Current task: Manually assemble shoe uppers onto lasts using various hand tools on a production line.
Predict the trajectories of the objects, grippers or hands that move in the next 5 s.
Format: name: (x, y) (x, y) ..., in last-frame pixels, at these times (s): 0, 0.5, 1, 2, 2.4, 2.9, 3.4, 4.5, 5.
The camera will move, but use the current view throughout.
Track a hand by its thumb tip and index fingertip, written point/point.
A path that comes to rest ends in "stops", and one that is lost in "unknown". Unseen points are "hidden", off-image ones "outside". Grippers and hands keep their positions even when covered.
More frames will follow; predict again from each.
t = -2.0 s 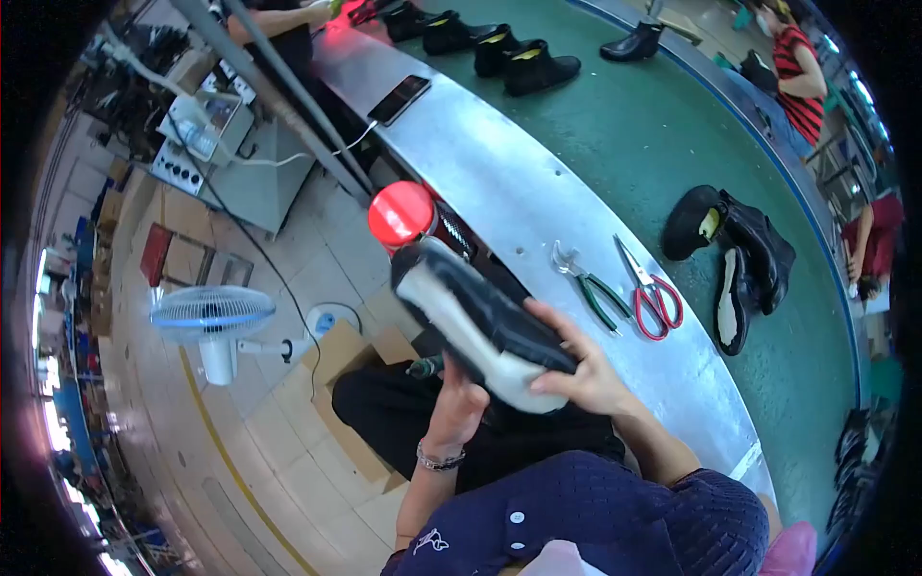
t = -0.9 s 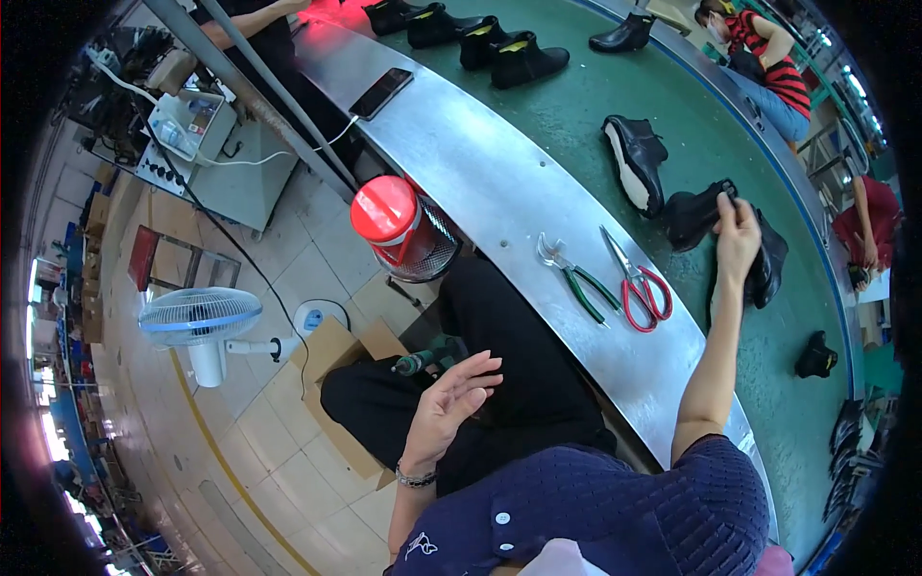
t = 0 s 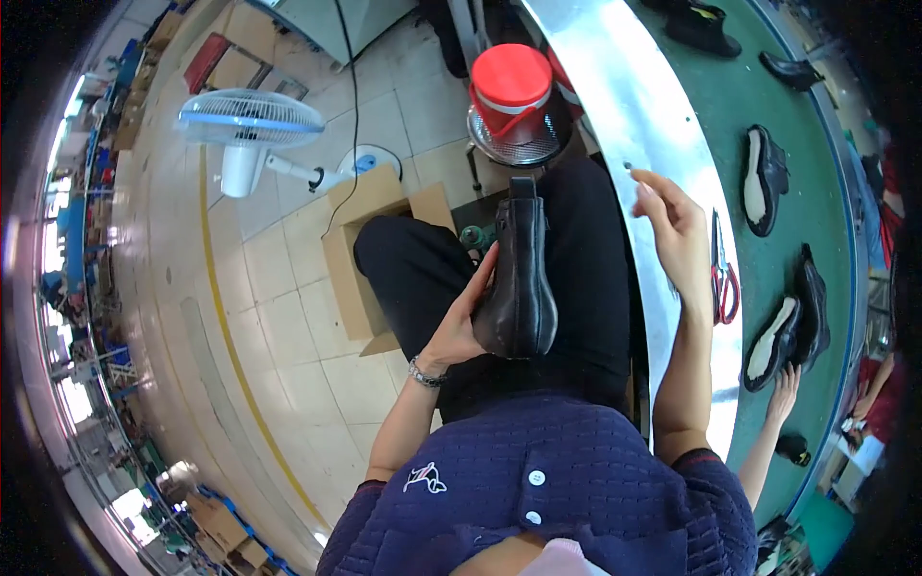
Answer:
black ankle boot with white insole: (517, 276) (426, 305) (467, 289) (439, 289) (445, 288) (464, 292) (464, 286) (462, 285) (480, 280)
green-handled lasting pliers: (676, 221) (672, 214) (593, 232) (461, 197) (426, 190) (442, 218) (638, 173) (635, 195) (635, 195)
red-handled scissors: (722, 274) (722, 274) (722, 274) (722, 274) (722, 274) (722, 274) (722, 274) (541, 336) (518, 327)
black zip tie: hidden (408, 307) (480, 258) (484, 251) (479, 250) (474, 247) (466, 252) (467, 250) (478, 244)
left hand: (517, 343)/(492, 247) (400, 318)/(417, 304) (465, 269)/(473, 255) (448, 242)/(450, 214) (444, 238)/(446, 213) (445, 235)/(440, 209) (431, 241)/(449, 203) (441, 280)/(413, 241) (469, 281)/(422, 248)
right hand: (640, 188)/(632, 181) (668, 237)/(684, 213) (598, 257)/(596, 205) (526, 226)/(486, 156) (490, 226)/(448, 156) (505, 235)/(456, 187) (638, 198)/(660, 162) (572, 380)/(561, 368) (529, 352)/(553, 367)

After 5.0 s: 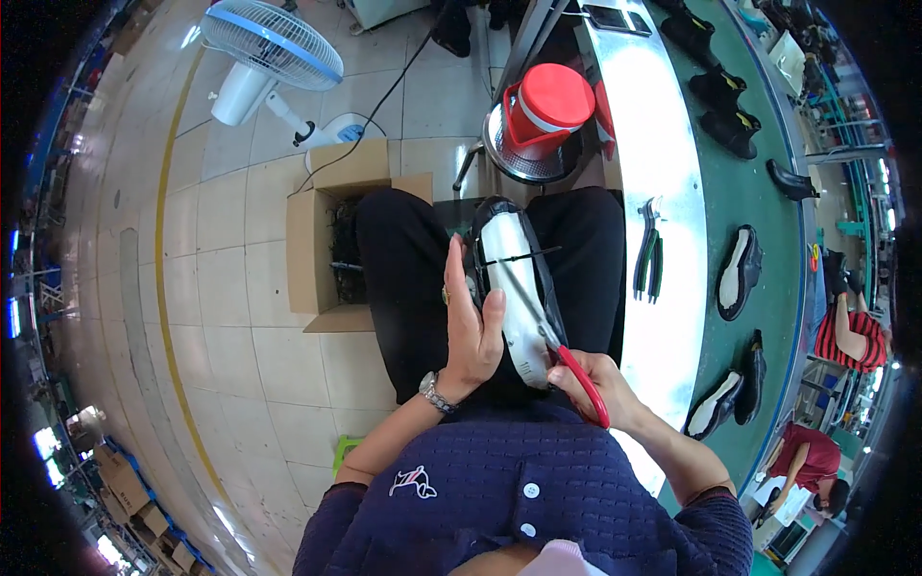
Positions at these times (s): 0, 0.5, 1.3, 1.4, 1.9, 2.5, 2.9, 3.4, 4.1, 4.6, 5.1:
black ankle boot with white insole: (517, 294) (525, 297) (530, 291) (536, 292) (572, 216) (569, 221) (573, 230) (563, 222) stops
green-handled lasting pliers: (650, 248) (650, 248) (660, 231) (662, 232) (699, 286) (656, 253) (646, 244) (670, 183) (656, 202) (641, 187) (624, 187)
red-handled scissors: (559, 350) (655, 325) (679, 257) stops
left hand: (502, 292)/(454, 244) (521, 264)/(519, 254) (482, 279)/(495, 235) (560, 312)/(581, 274) (588, 188)/(581, 176) (570, 263)/(579, 179) (566, 268)/(587, 206) (573, 255)/(588, 209) (584, 244)/(587, 202) (578, 238)/(582, 205) (573, 237)/(579, 214)
right hand: (547, 373)/(556, 389) (647, 336)/(648, 334) (634, 243)/(661, 232) (641, 243)/(662, 232) (672, 276)/(659, 260) (616, 260)/(608, 221) (613, 289)/(627, 242) (638, 236)/(653, 185) (639, 229)/(648, 186) (628, 230)/(644, 173) (620, 242)/(626, 180)

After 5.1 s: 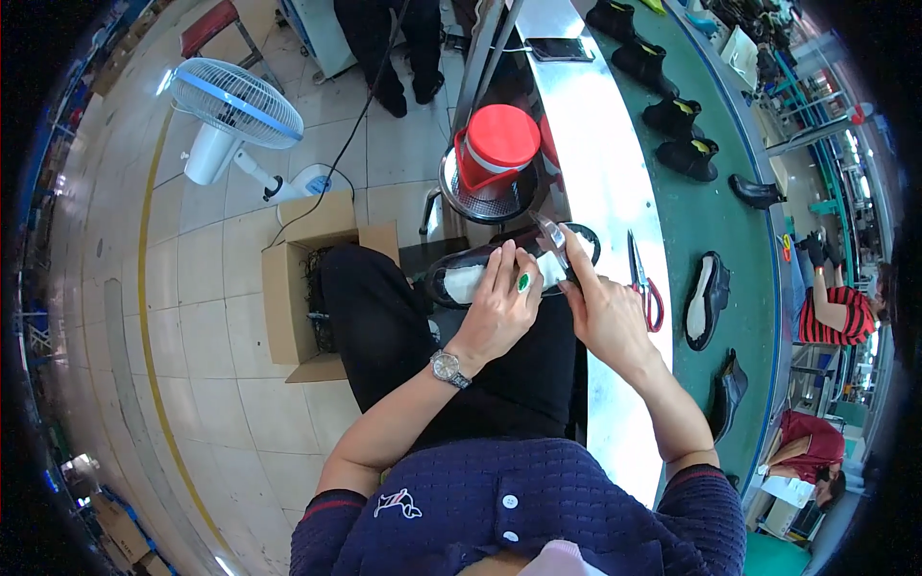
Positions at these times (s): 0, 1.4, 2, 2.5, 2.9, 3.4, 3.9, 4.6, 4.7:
black ankle boot with white insole: (511, 268) (508, 264) (507, 261) (501, 259) (497, 257) (499, 256) (466, 319) (446, 326) (444, 326)
green-handled lasting pliers: (558, 246) (536, 255) (538, 251) (524, 238) (517, 240) (489, 250) (536, 298) (443, 352) (445, 351)
left hand: (525, 287)/(529, 265) (492, 289)/(500, 244) (492, 287)/(495, 245) (485, 285)/(486, 251) (474, 297)/(465, 239) (466, 297)/(463, 245) (468, 361)/(422, 284) (426, 358)/(418, 320) (424, 353)/(419, 314)
right hand: (571, 289)/(571, 227) (555, 289)/(551, 226) (550, 290)/(550, 229) (536, 283)/(535, 218) (526, 287)/(526, 220) (509, 289)/(507, 223) (541, 324)/(532, 270) (491, 377)/(438, 335) (492, 379)/(441, 336)

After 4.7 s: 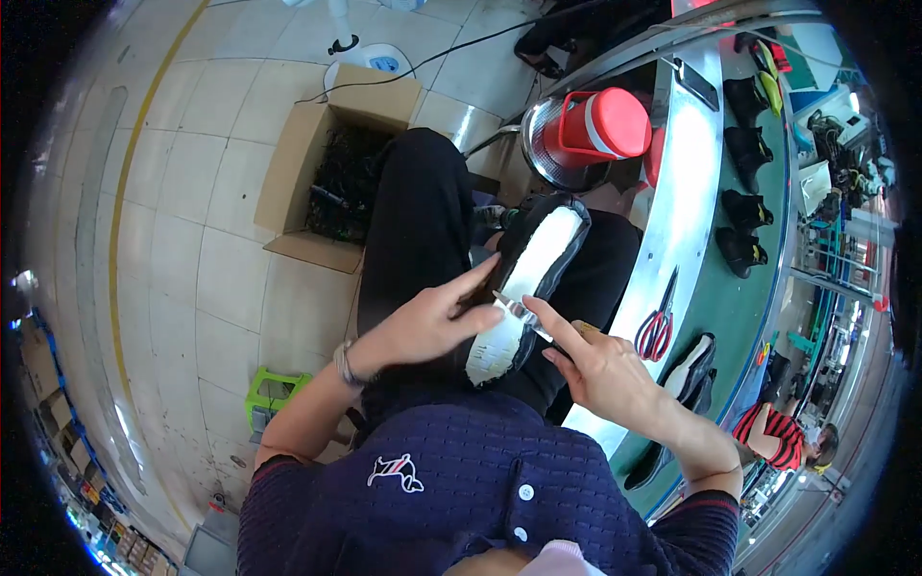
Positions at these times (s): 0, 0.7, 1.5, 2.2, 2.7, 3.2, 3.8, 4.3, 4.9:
black ankle boot with white insole: (527, 288) (526, 291) (516, 289) (513, 290) (525, 287) (514, 287) stops
green-handled lasting pliers: (521, 315) (540, 227) (534, 249) (535, 303) (541, 336) (516, 294) (498, 294) (480, 329) (584, 256)
left hand: (496, 308)/(496, 260) (537, 279)/(521, 233) (526, 280)/(507, 235) (487, 289)/(498, 244) (498, 298)/(497, 255) (497, 314)/(484, 251) (486, 333)/(471, 263) (483, 364)/(473, 275) (528, 303)/(512, 242)
right hand: (552, 361)/(531, 301) (580, 276)/(566, 203) (569, 294)/(548, 232) (575, 335)/(546, 283) (584, 336)/(508, 334) (550, 329)/(523, 269) (548, 341)/(513, 278) (539, 355)/(505, 300) (585, 297)/(615, 238)

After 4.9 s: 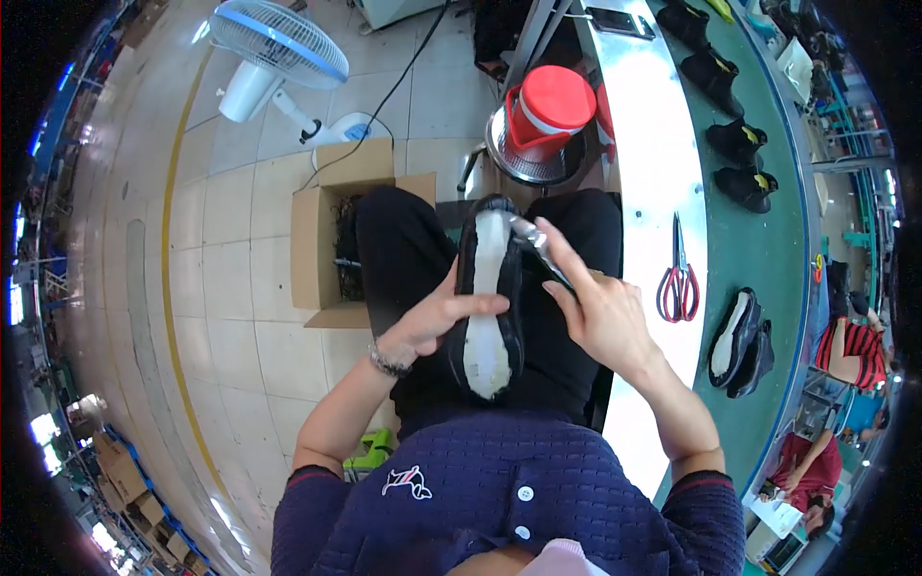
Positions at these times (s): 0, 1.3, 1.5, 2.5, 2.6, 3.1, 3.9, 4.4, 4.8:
black ankle boot with white insole: (488, 298) (556, 281) (524, 294) (520, 292) (521, 296) (531, 319) (517, 300) (506, 297) (675, 284)
green-handled lasting pliers: (539, 246) (686, 296) (686, 296) (642, 314) (624, 326) (569, 358) (562, 324) (659, 275) (659, 275)
left hand: (503, 308)/(489, 255) (551, 359)/(559, 245) (518, 372)/(505, 252) (548, 274)/(532, 254) (547, 276)/(530, 257) (553, 301)/(533, 268) (539, 277)/(530, 257) (485, 213)/(524, 210) (583, 206)/(605, 217)
right hand: (558, 284)/(556, 218) (609, 362)/(629, 295) (573, 364)/(586, 286) (633, 295)/(637, 283) (618, 322)/(615, 296) (558, 357)/(557, 360) (560, 332)/(569, 312) (580, 361)/(589, 284) (701, 337)/(721, 308)

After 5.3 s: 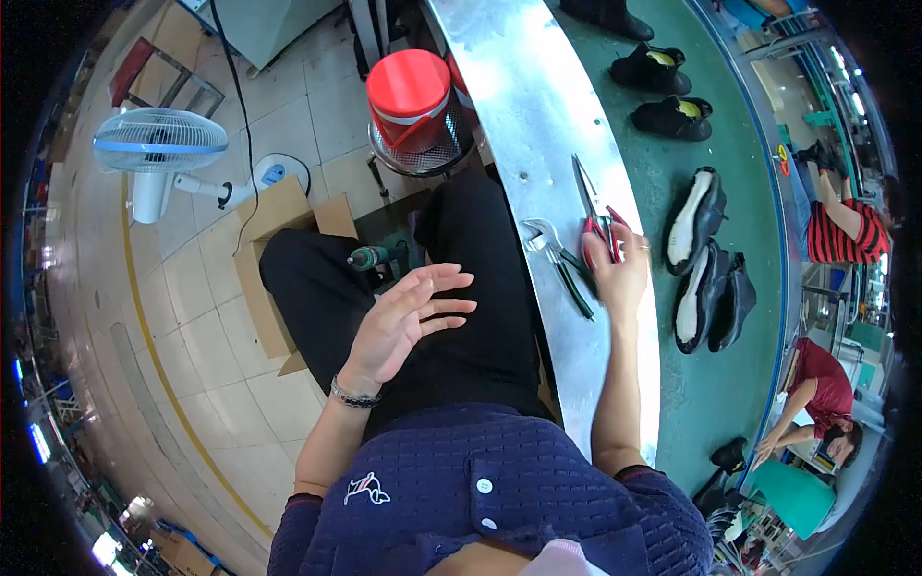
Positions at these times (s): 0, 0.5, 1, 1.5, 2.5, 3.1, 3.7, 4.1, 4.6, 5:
red-handled scissors: (598, 219) (614, 227) (462, 338) (455, 361) (465, 357) (452, 371) (501, 256) (564, 186) (566, 168) (566, 168)
black ankle boot on yellow last: (671, 118) (671, 118) (671, 118) (671, 118) (671, 118) (671, 118) (671, 118) (671, 118) (671, 118) (684, 137)
left hand: (426, 280)/(458, 267) (501, 287)/(513, 269) (445, 336)/(447, 354) (435, 372)/(432, 388) (454, 366)/(444, 360) (421, 384)/(418, 395) (454, 250)/(455, 267) (538, 184)/(532, 171) (460, 236)/(463, 221) (450, 273)/(453, 257)
right hand: (598, 241)/(623, 227) (636, 234)/(618, 232) (485, 347)/(485, 360) (486, 371)/(492, 395) (506, 359)/(516, 395) (499, 368)/(521, 403) (555, 263)/(550, 306) (599, 196)/(582, 218) (632, 160)/(646, 156) (692, 134)/(697, 143)

